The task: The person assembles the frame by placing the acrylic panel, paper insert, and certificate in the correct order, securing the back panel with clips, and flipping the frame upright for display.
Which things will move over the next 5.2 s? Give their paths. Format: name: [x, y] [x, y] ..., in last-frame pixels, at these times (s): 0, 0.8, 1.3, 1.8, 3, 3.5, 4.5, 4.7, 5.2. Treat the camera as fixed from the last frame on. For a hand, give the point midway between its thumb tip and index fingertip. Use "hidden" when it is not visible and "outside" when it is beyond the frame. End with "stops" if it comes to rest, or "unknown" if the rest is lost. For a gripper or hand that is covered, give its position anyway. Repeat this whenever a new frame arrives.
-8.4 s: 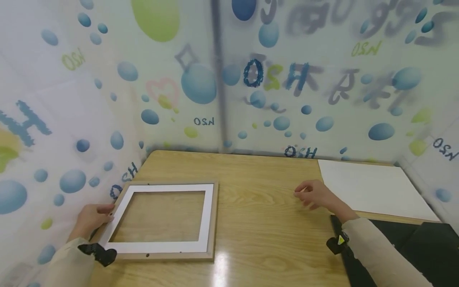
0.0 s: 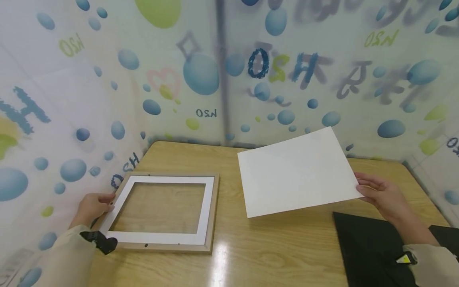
white paper sheet: [297, 174] [253, 187] [228, 197] [210, 197] [172, 199] [166, 204] stops
right hand: [351, 182] [304, 188] [278, 193] [259, 199] [217, 210] [208, 215] stops

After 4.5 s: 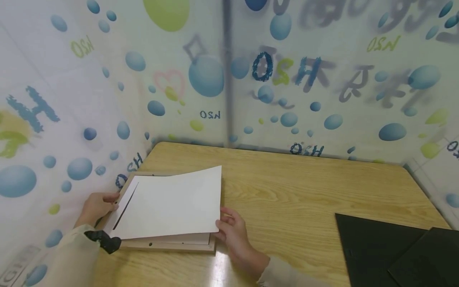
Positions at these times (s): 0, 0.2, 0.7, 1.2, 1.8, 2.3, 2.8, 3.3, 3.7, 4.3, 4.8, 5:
right hand: [214, 216] [213, 217] [213, 214] [214, 219] [213, 218] [213, 216] [205, 217] [204, 218] [206, 222] stops

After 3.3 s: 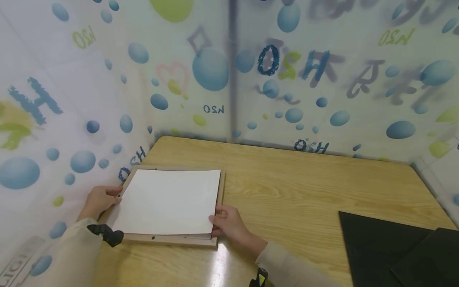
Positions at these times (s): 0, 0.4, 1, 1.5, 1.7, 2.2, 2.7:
right hand: [206, 214] [209, 217] [210, 219] [209, 220] [209, 220] [217, 217] [254, 208]

